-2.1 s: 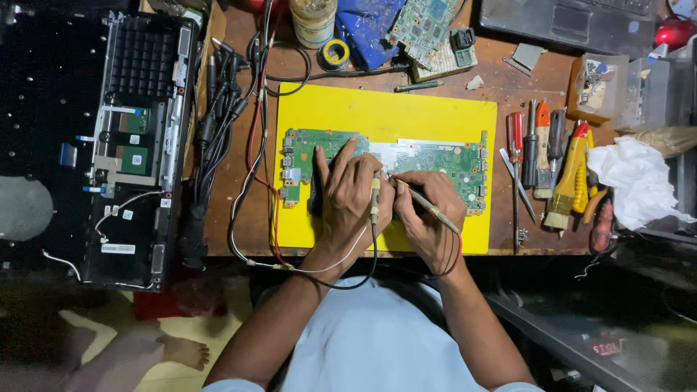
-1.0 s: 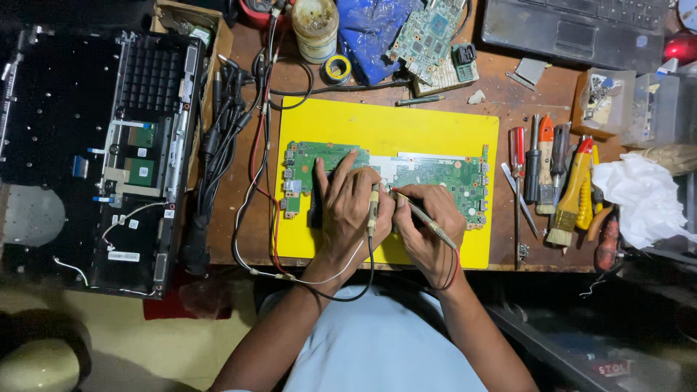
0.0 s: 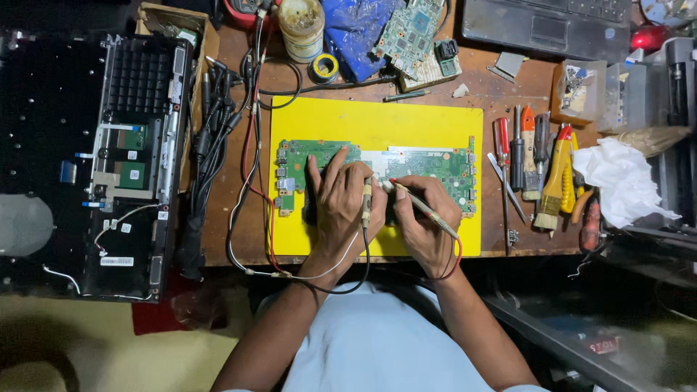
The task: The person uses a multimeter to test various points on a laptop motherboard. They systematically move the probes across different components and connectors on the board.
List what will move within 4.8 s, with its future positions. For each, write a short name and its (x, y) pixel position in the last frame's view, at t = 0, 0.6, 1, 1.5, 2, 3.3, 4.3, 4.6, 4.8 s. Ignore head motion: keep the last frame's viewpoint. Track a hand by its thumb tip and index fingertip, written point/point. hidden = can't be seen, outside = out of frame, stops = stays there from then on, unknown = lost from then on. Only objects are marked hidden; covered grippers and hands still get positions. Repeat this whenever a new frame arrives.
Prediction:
green laptop motherboard: (376, 181) (376, 181) (376, 185) (382, 191) (383, 165) (374, 184) stops
multimeter probe with black lead: (367, 201) (353, 202) (272, 197) (253, 205) (205, 211) (242, 224) (317, 218) (319, 222) (322, 223)
multimeter probe with red lead: (427, 210) (484, 228) (497, 206) (519, 202) (550, 213) (518, 248) (495, 229) (488, 231) (486, 232)
left hand: (371, 183)/(371, 180) (367, 185)/(366, 183) (294, 183)/(291, 187) (292, 178)/(289, 177) (208, 187)/(223, 185) (269, 202)/(276, 199) (350, 200)/(349, 193) (349, 206)/(349, 200) (354, 204)/(353, 198)
right hand: (400, 188)/(398, 182) (474, 198)/(471, 174) (465, 195)/(493, 175) (473, 206)/(492, 173) (523, 189)/(520, 168) (520, 223)/(502, 201) (462, 204)/(463, 195) stops

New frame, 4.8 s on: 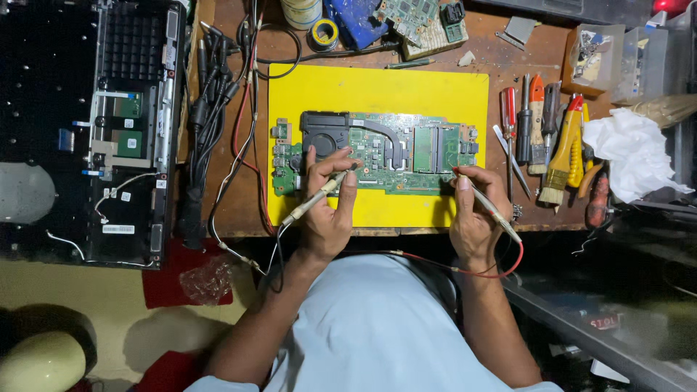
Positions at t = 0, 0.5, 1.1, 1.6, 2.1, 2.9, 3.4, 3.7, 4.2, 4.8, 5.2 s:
multimeter probe with black lead: (320, 194) (313, 192) (344, 176) (346, 175) (335, 153) (340, 134) (339, 131) (341, 132) (422, 121) (447, 129) (448, 128)
multimeter probe with red lead: (487, 205) (464, 204) (409, 177) (404, 177) (404, 176) (401, 176) (403, 176) (404, 175) (545, 175) (509, 166) (509, 165)
left hand: (352, 175)/(351, 169) (336, 171)/(336, 165) (366, 161)/(362, 152) (366, 161)/(363, 153) (356, 147)/(352, 146) (360, 136)/(355, 140) (361, 135)/(356, 139) (362, 136)/(357, 140) (450, 130)/(443, 124) (464, 133)/(460, 129) (465, 134)/(460, 133)
right hand: (467, 175)/(463, 168) (433, 179)/(439, 169) (382, 157)/(381, 150) (379, 159)/(377, 152) (380, 158)/(378, 152) (376, 160)/(374, 153) (377, 160)/(375, 153) (377, 158)/(375, 152) (522, 150)/(520, 145) (487, 146)/(485, 143) (484, 144)/(481, 144)

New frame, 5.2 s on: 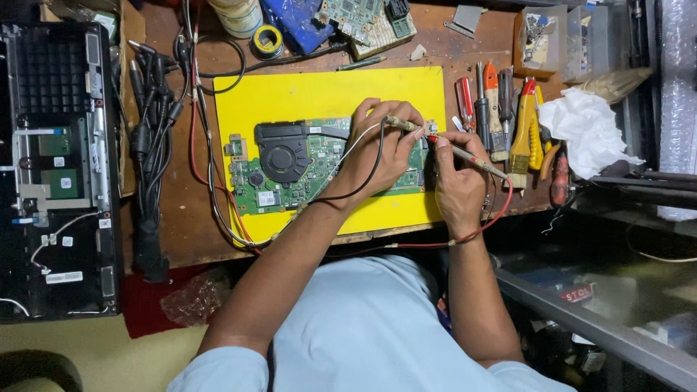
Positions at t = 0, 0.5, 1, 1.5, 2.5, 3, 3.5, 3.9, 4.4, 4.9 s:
multimeter probe with black lead: (405, 125) (406, 125) (405, 156) (404, 173) (403, 182) stops
multimeter probe with red lead: (469, 157) (473, 158) (498, 200) (480, 205) (478, 204) (477, 202) (476, 202) (477, 203) (471, 205) (468, 206)
left hand: (423, 130)/(418, 129) (423, 131)/(418, 130) (426, 159)/(424, 153) (426, 176)/(419, 170) (423, 187)/(417, 183) stops
right hand: (443, 138)/(441, 138) (445, 137)/(442, 137) (469, 172)/(472, 169) (450, 182)/(448, 185) (450, 180)/(449, 183) (448, 180)/(447, 183) (448, 179)/(447, 183) (447, 181)/(446, 184) stops

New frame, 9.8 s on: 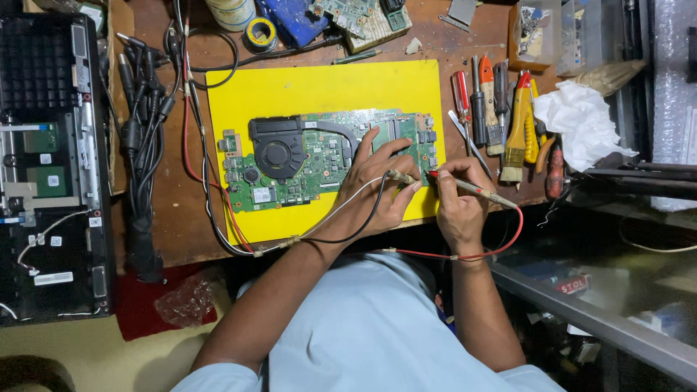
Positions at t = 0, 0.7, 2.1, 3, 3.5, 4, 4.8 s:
multimeter probe with black lead: (403, 177) (403, 177) (403, 177) (404, 177) (403, 177) (395, 173) (362, 165)
left hand: (418, 183)/(411, 180) (418, 183)/(413, 180) (418, 183)/(413, 180) (419, 183)/(412, 180) (418, 183)/(413, 179) (416, 175)/(414, 172) (397, 155)/(392, 150)
right hand: (443, 169)/(440, 172) (443, 171)/(440, 173) (443, 170)/(440, 173) (444, 171)/(441, 175) (444, 169)/(442, 173) (468, 166)/(465, 162) (436, 175)/(455, 149)

